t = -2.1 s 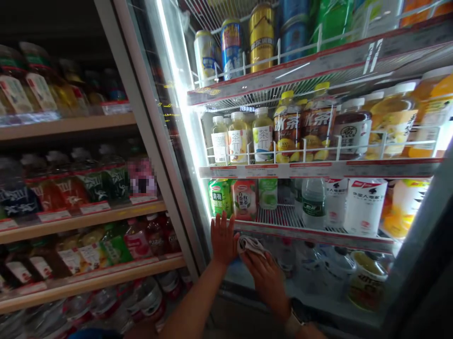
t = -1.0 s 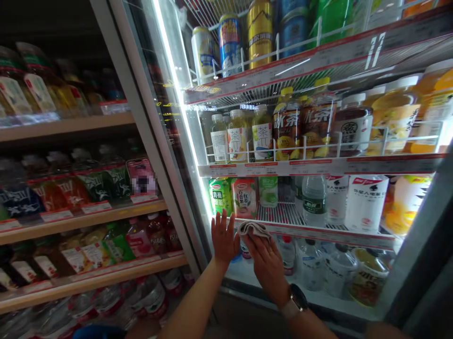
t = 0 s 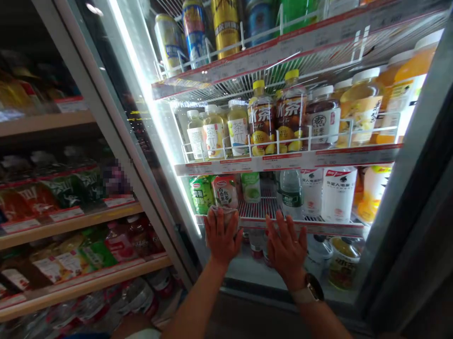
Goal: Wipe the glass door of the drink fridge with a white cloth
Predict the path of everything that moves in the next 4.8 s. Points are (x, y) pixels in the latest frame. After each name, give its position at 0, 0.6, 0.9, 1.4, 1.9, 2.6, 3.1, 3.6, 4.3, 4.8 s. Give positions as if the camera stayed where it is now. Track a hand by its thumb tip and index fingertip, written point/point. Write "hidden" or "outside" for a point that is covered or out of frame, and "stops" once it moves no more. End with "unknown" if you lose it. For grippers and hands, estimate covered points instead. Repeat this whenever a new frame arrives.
white cloth: (223, 217) (226, 236) (234, 206) (234, 243) (243, 212) (244, 200) (238, 244) (185, 195) (189, 233) (186, 212)
left hand: (240, 227)/(236, 214) (229, 248)/(237, 239) (243, 226)/(246, 208) (237, 253)/(247, 245) (252, 229)/(256, 212) (257, 221)/(256, 200) (241, 258)/(248, 250) (198, 206)/(186, 189) (200, 244)/(193, 231) (201, 224)/(190, 210)
right hand: (272, 235)/(268, 218) (270, 238)/(265, 221) (270, 238)/(265, 222) (270, 238)/(264, 222) (272, 238)/(275, 219) (269, 234)/(274, 219) (270, 235)/(271, 220) (262, 238)/(258, 223) (219, 225)/(206, 211) (218, 226)/(205, 211)

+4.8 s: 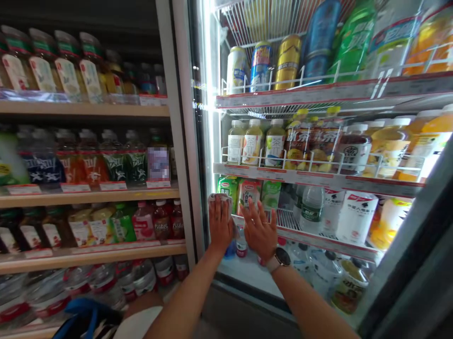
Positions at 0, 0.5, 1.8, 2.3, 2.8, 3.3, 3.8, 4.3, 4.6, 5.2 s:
white cloth: (219, 203) (223, 204) (229, 214) (213, 200) (210, 194) (230, 227) (221, 201) (233, 229) (228, 204) (233, 237)
left hand: (229, 216)/(226, 202) (229, 222)/(231, 208) (231, 225)/(237, 215) (221, 213)/(220, 200) (218, 208)/(216, 194) (231, 236)/(239, 229) (226, 213)/(226, 200) (233, 242)/(241, 237) (234, 218)/(233, 204) (231, 245)/(241, 241)

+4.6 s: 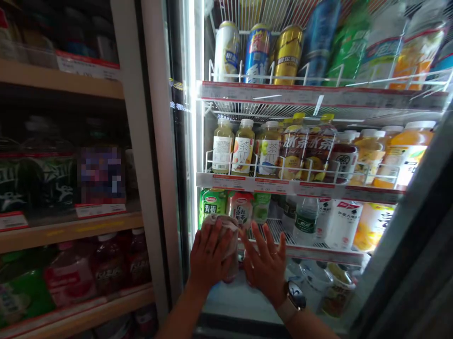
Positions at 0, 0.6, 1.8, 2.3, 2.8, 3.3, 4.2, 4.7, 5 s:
white cloth: (222, 232) (225, 271) (197, 232) (229, 253) (179, 223) (229, 256) (230, 249) (188, 223) (230, 247)
left hand: (230, 250)/(231, 232) (224, 284)/(237, 274) (203, 246)/(204, 231) (236, 270)/(242, 257) (191, 233)/(177, 218) (234, 272)/(242, 260) (235, 267)/(239, 251) (200, 237)/(188, 223) (239, 264)/(240, 246)

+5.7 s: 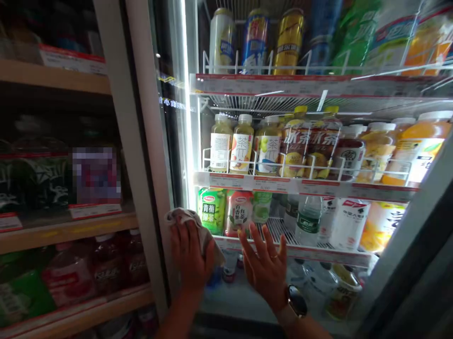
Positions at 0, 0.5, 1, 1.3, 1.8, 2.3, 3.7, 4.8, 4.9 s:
white cloth: (190, 226) (229, 258) (208, 241) (223, 255) (187, 236) (228, 260) (176, 230) (185, 251) (189, 253)
left hand: (206, 238)/(189, 224) (231, 275)/(238, 260) (221, 254)/(213, 239) (233, 273)/(233, 254) (199, 249)/(188, 237) (234, 280)/(238, 261) (190, 244)/(181, 231) (195, 260)/(185, 251) (199, 264)/(189, 257)
right hand: (245, 251)/(240, 235) (245, 251)/(240, 235) (243, 257)/(236, 243) stops

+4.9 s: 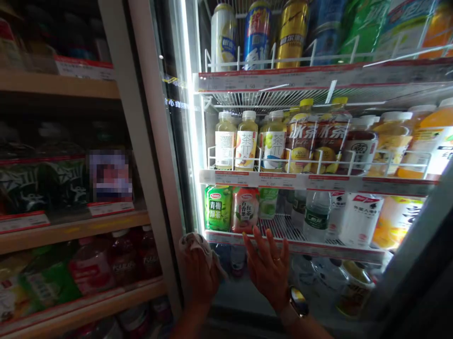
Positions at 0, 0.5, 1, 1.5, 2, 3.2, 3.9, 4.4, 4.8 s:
white cloth: (198, 248) (237, 270) (220, 232) (203, 221) (237, 232) (222, 226) (197, 223) (232, 233) (199, 223)
left hand: (208, 258)/(198, 251) (236, 286)/(246, 279) (229, 244)/(220, 231) (212, 237)/(206, 222) (245, 252)/(244, 232) (233, 241)/(227, 226) (210, 238)/(197, 223) (233, 252)/(239, 235) (212, 238)/(200, 224)
right hand: (249, 255)/(245, 237) (250, 254)/(245, 238) (250, 253)/(247, 236) (259, 253)/(253, 234) (262, 230)/(261, 210) (260, 240)/(259, 222) stops

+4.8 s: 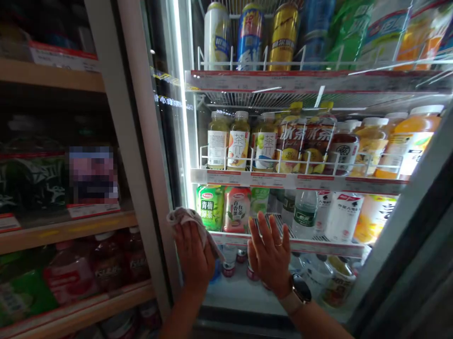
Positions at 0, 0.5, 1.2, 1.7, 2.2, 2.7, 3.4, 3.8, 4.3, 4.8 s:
white cloth: (190, 224) (214, 230) (231, 231) (177, 223) (225, 229) (184, 229) (233, 238) (184, 237) (224, 240) (176, 221)
left hand: (203, 239)/(191, 224) (219, 249)/(221, 233) (237, 248)/(238, 233) (192, 237)/(184, 225) (235, 247)/(233, 231) (195, 244)/(191, 233) (234, 255)/(239, 241) (195, 249)/(189, 239) (234, 255)/(233, 241) (191, 236)/(180, 222)

